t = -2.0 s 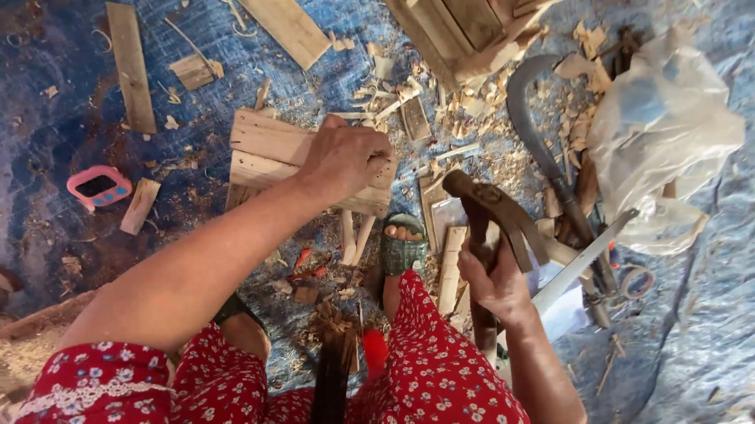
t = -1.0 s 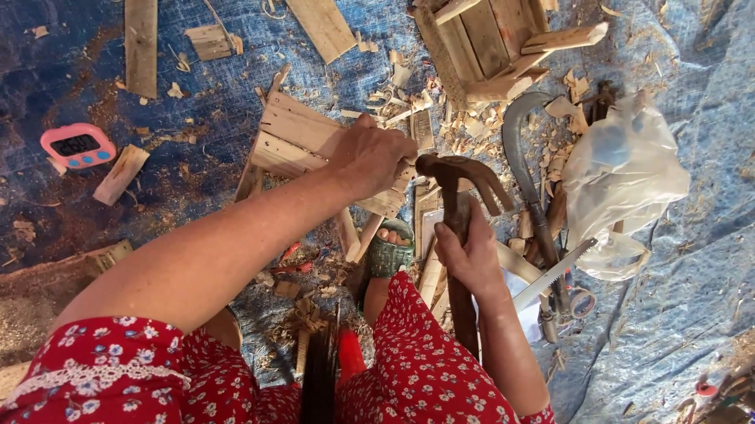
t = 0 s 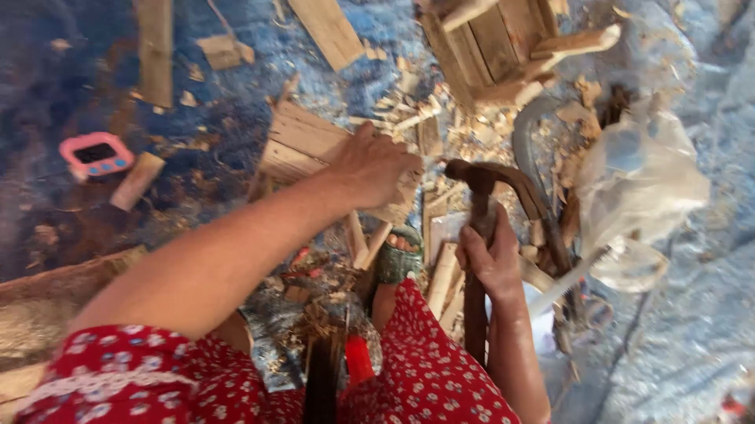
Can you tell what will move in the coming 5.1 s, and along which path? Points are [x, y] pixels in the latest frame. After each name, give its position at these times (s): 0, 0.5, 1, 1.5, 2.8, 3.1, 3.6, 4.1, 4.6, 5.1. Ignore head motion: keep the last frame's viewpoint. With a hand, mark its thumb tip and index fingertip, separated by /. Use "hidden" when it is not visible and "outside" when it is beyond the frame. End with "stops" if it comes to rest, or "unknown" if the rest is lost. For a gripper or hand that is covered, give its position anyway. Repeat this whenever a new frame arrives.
claw hammer: [481, 226] [447, 224] [473, 224] [473, 224] [479, 247] [471, 236] [484, 235] [481, 239] [489, 239] [460, 217]
small unfinished wooden stool: [334, 159] [333, 164] [348, 168] [344, 171] [345, 164] stops
narrow wooden slat: [297, 165] [289, 170] [306, 167] [303, 172] [304, 166] [308, 167] [312, 162] [313, 163] [312, 163] [368, 199]
left hand: [394, 197]/[408, 170] [374, 222]/[406, 157] [395, 199]/[416, 164] [395, 199]/[413, 163] [402, 193]/[407, 162] [408, 195]/[404, 171] [403, 190]/[406, 165] [406, 188]/[408, 164] [404, 189]/[407, 161] [403, 182]/[401, 165]
right hand: [468, 231]/[482, 213] [450, 227]/[463, 206] [412, 192]/[418, 161] [426, 189]/[422, 152] [462, 257]/[482, 235] [455, 258]/[463, 235] [466, 256]/[496, 221] [461, 256]/[492, 222] [472, 249]/[504, 217] [453, 238]/[466, 198]

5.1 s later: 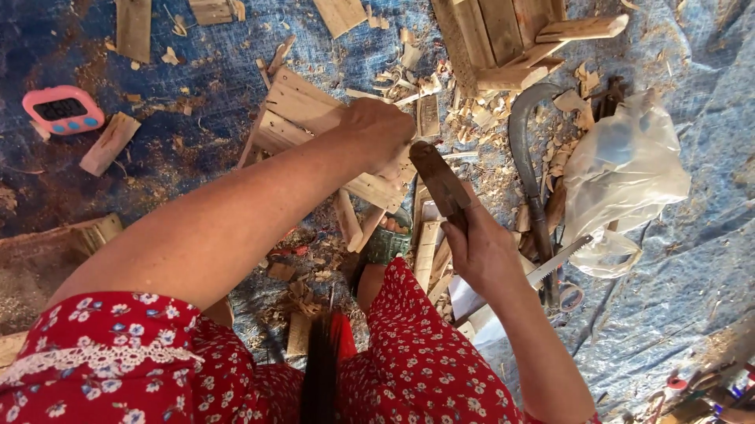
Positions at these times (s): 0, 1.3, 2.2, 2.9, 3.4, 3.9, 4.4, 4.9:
claw hammer: [451, 203] [420, 229] [420, 229] [420, 229] [416, 228] [421, 220] [461, 240] [456, 219]
narrow wooden slat: [354, 180] [359, 183] [356, 182] [354, 180] [353, 179] [365, 187] [289, 140] [292, 141]
left hand: [392, 164]/[390, 146] [401, 175]/[395, 148] [392, 173]/[399, 145] [391, 173]/[402, 143] [395, 171]/[414, 134] [394, 160]/[407, 137] [389, 159]/[402, 141] [402, 156]/[398, 143]
right hand: [444, 224]/[459, 183] [456, 187]/[446, 196] [425, 154]/[415, 142] [420, 150]/[416, 144] [414, 253]/[433, 229] [418, 243]/[440, 213] [445, 262]/[458, 244] [439, 247]/[468, 211]

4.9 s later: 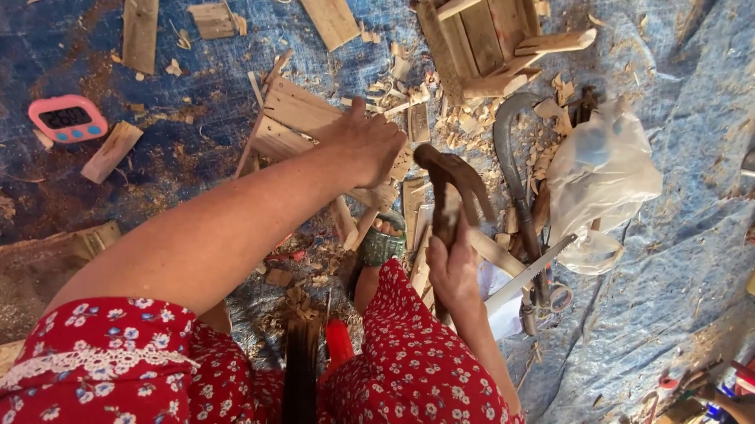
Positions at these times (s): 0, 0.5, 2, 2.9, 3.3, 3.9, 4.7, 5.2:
claw hammer: [447, 214] [432, 205] hidden hidden [410, 260] [456, 254] stops
small unfinished wooden stool: [328, 144] [327, 143] [328, 138] [311, 142] [314, 146] [332, 144] [324, 152] [337, 144]
narrow wooden slat: [288, 144] [286, 144] [330, 165] [308, 169] [317, 174] [360, 171] [347, 181] [360, 172]
left hand: [393, 156]/[389, 145] [394, 168]/[388, 146] [290, 96]/[286, 35] [232, 133]/[223, 103] [233, 132]/[222, 107] [373, 163]/[376, 123] [389, 151]/[385, 129] [366, 197]/[377, 123]
right hand: [432, 241]/[458, 208] [420, 225]/[445, 193] [446, 272]/[458, 253] [365, 141]/[377, 113] [409, 251]/[420, 227] [380, 194]/[381, 186] [369, 203]/[377, 190] [387, 197]/[381, 195]

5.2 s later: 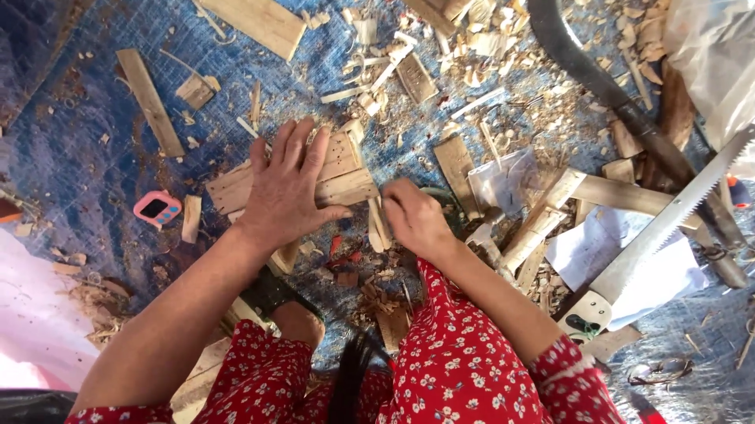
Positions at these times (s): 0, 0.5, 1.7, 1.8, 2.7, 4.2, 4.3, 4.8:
small unfinished wooden stool: [290, 177] [245, 190] [270, 177] [273, 177] [260, 188] stops
narrow wooden slat: [330, 192] [268, 206] [264, 214] [276, 213] [252, 256] [238, 280] [237, 289] [307, 278]
left hand: [349, 213]/[327, 131] [213, 197]/[158, 151] [229, 242]/[195, 209] [234, 242]/[197, 207] [221, 242]/[192, 206] [180, 285]/[172, 250] [166, 288]/[181, 253] [272, 288]/[289, 264]
right hand: [385, 197]/[382, 195] [396, 162]/[384, 153] [314, 212]/[264, 187] [302, 204]/[262, 194] [273, 280]/[245, 241] [266, 276]/[245, 260] [270, 285]/[246, 268] [341, 268]/[317, 263]

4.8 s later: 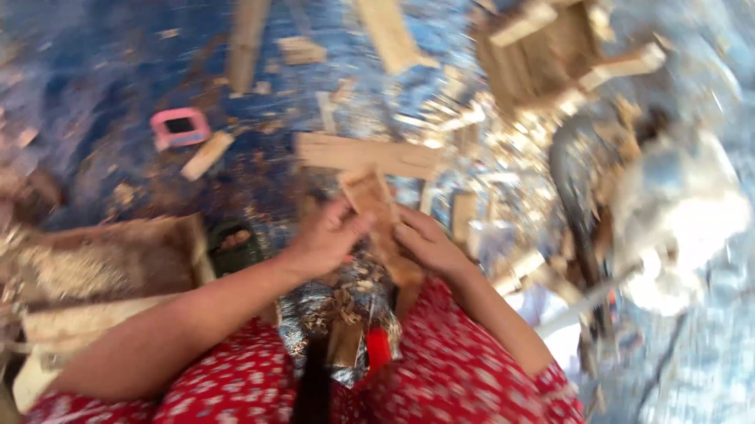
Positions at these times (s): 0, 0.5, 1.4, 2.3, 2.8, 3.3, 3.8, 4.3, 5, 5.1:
claw hammer: hidden [457, 289] [495, 283] [507, 285] [487, 291] [513, 302] [481, 280] [480, 282] [491, 272] [492, 266]
narrow wooden slat: [382, 224] [459, 263] [431, 246] [420, 252] [427, 248] [432, 247] [421, 254] [421, 254] [418, 250] [421, 245]
left hand: [376, 212]/[382, 205] [458, 284]/[460, 257] [437, 246]/[428, 241] [425, 251]/[416, 243] [432, 246]/[422, 244] [445, 249]/[435, 257] [439, 248]/[435, 253] [442, 244]/[438, 251] [437, 240]/[433, 242] [438, 241]/[433, 242]
right hand: [403, 230]/[379, 222] [444, 300]/[466, 279] [489, 250]/[498, 239] [505, 259]/[505, 244] [472, 251]/[480, 242] [521, 286]/[518, 270] [472, 252]/[474, 239] [474, 253]/[480, 244] [473, 289]/[483, 272] [469, 280]/[477, 268]

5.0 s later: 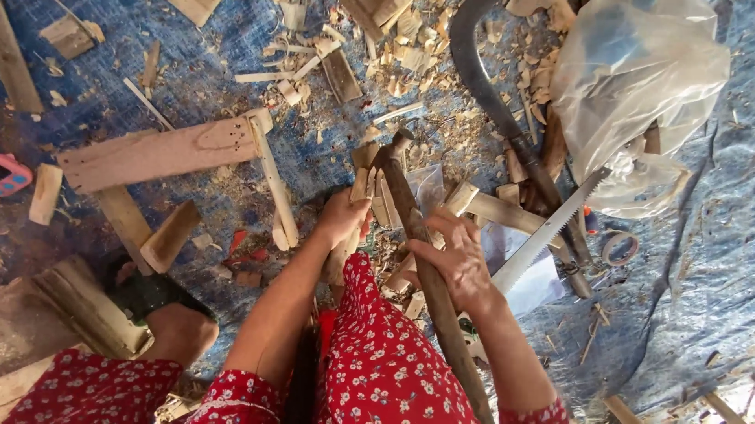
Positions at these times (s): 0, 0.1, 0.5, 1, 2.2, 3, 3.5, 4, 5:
claw hammer: [420, 241] [417, 237] [495, 212] [477, 201] [492, 163] [446, 252] [478, 254] [444, 259] [431, 256]
narrow wooden slat: [353, 218] [353, 212] [359, 201] [355, 208] [367, 202] [360, 211] [361, 204] [360, 205] [352, 194]
left hand: [369, 201]/[368, 202] [371, 202]/[368, 203] [372, 203]/[368, 204] [372, 201]/[368, 200] [381, 198]/[377, 191] [374, 193]/[377, 192] [374, 201]/[369, 179] [373, 193]/[368, 174] [363, 192]/[354, 171]
right hand: [404, 268]/[410, 245] [394, 261]/[399, 246] [449, 217]/[458, 205] [429, 172]/[446, 185] [454, 154]/[471, 155] [417, 245]/[434, 249] [463, 257]/[489, 255] [440, 240]/[426, 231] [430, 256]/[421, 225]

